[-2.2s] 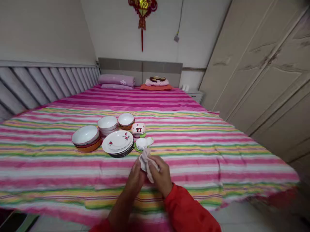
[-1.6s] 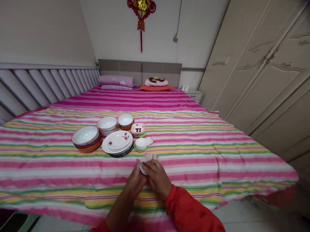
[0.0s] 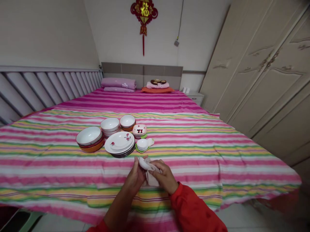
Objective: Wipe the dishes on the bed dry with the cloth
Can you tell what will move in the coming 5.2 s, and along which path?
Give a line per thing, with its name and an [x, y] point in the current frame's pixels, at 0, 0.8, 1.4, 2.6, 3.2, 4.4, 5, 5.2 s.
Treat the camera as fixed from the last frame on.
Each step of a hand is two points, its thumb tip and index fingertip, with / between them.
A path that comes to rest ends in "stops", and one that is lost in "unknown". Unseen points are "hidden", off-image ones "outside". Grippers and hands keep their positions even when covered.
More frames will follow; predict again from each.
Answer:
small white saucer: [145, 164] [152, 163] [150, 162] [149, 166] [151, 159] [153, 159] [145, 165] [145, 165]
pale pink cloth: [152, 177] [156, 163] [156, 165] [149, 165] [157, 173] [158, 184] [155, 188] [155, 191]
left hand: [139, 156]/[147, 155] [151, 166]/[152, 163] [148, 163]/[147, 161] [149, 164]/[147, 161] [148, 162]/[147, 159] [148, 162]/[148, 156] [141, 158]/[147, 155] [142, 158]/[150, 156]
right hand: [150, 170]/[147, 167] [158, 160]/[155, 152] [158, 160]/[155, 150] [154, 173]/[148, 163] [162, 155]/[157, 150] [158, 159]/[157, 158] [151, 173]/[144, 166] [146, 174]/[142, 162]

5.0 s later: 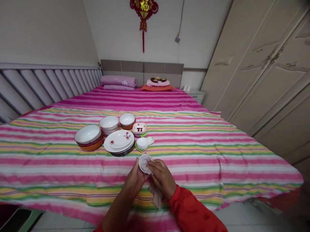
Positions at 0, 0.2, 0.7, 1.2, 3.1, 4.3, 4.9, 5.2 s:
small white saucer: [145, 164] [144, 164] [145, 165] [143, 162] [135, 156] [144, 156] [137, 165] [137, 165]
pale pink cloth: [155, 187] [155, 190] [149, 159] [149, 174] [157, 167] stops
stack of small white saucers: [142, 142] [142, 142] [142, 142] [142, 142] [141, 144] [151, 135] [150, 138] [152, 139]
left hand: [140, 157]/[146, 154] [141, 157]/[149, 155] [142, 156]/[151, 156] [138, 156]/[149, 155] [133, 152]/[134, 150] [145, 152]/[143, 147] [139, 159]/[140, 159] [140, 159]/[140, 156]
right hand: [150, 173]/[143, 165] [146, 173]/[141, 161] [143, 175]/[137, 165] [147, 171]/[141, 169] [140, 144]/[143, 141] [150, 133]/[152, 135] [150, 136]/[152, 138] [153, 136]/[153, 139]

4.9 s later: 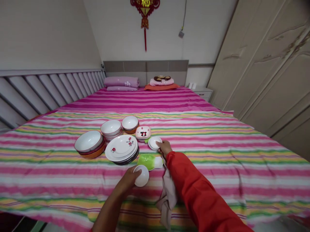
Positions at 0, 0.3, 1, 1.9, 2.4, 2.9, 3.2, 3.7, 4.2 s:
small white saucer: [141, 176] [142, 177] [151, 172] [148, 171] [141, 170] [135, 173] [146, 166] hidden hidden
pale pink cloth: [167, 195] [167, 195] [169, 199] [166, 209] [175, 203] [175, 203] [175, 203] [175, 203] [177, 199]
green and white cabbage-shaped dish: [149, 162] [149, 162] [149, 162] [149, 162] [151, 161] [156, 161] [165, 159] [153, 168] [148, 178]
left hand: [144, 169]/[144, 168] [144, 170]/[145, 165] [144, 164]/[149, 158] [142, 163]/[147, 156] [133, 164]/[139, 158] [130, 164]/[134, 165] [144, 156]/[146, 159] [138, 164]/[148, 156] [136, 167]/[149, 164]
right hand: [155, 141]/[157, 143] [158, 141]/[159, 143] [169, 166]/[165, 164] [162, 185]/[151, 181] [163, 161]/[162, 159] [167, 163]/[164, 162] [176, 162]/[175, 160] [163, 174]/[162, 173] [178, 179]/[176, 174]

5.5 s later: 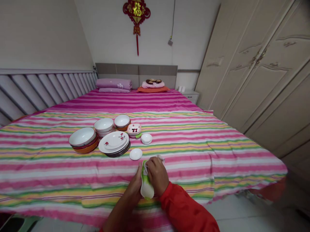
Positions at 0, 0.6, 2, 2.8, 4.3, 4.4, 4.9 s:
pale pink cloth: [147, 169] [145, 177] [157, 184] [158, 175] hidden [157, 179] [151, 161]
green and white cabbage-shaped dish: hidden [146, 186] [153, 163] [149, 163] [158, 162] [156, 160] [153, 155]
right hand: [149, 165]/[146, 167] [147, 168]/[143, 161] [161, 159]/[160, 155] [158, 158]/[156, 153] unknown

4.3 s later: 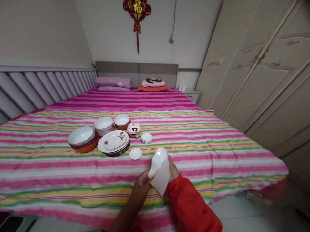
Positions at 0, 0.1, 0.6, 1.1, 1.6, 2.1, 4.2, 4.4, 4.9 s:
pale pink cloth: hidden [158, 180] [151, 162] [157, 165] [153, 159] [162, 175] [148, 174] [144, 176] [146, 168]
green and white cabbage-shaped dish: [158, 162] [157, 160] [153, 155] [149, 159] [150, 166] [157, 159] [151, 161] [150, 160] [148, 159]
left hand: [157, 178]/[158, 171] [156, 176]/[158, 170] [150, 171]/[153, 167] [147, 165]/[149, 162] [152, 171]/[157, 169] [155, 178]/[161, 170] [149, 178]/[146, 163] unknown

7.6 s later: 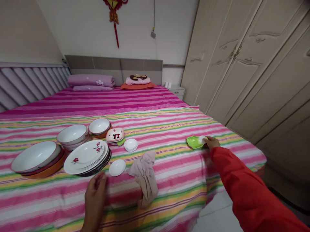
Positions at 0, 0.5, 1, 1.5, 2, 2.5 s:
small white saucer: [117, 168] [119, 169] [121, 169] [130, 170] [127, 175] [130, 175]
pale pink cloth: [145, 177] [145, 177] [144, 180] [132, 180] [134, 172] [134, 199]
green and white cabbage-shaped dish: [189, 144] [196, 143] stops
left hand: [106, 174]/[103, 172] [117, 168]/[115, 171] [125, 172]/[122, 164] [126, 167]/[131, 159] [123, 170]/[131, 164] [125, 172]/[130, 165]

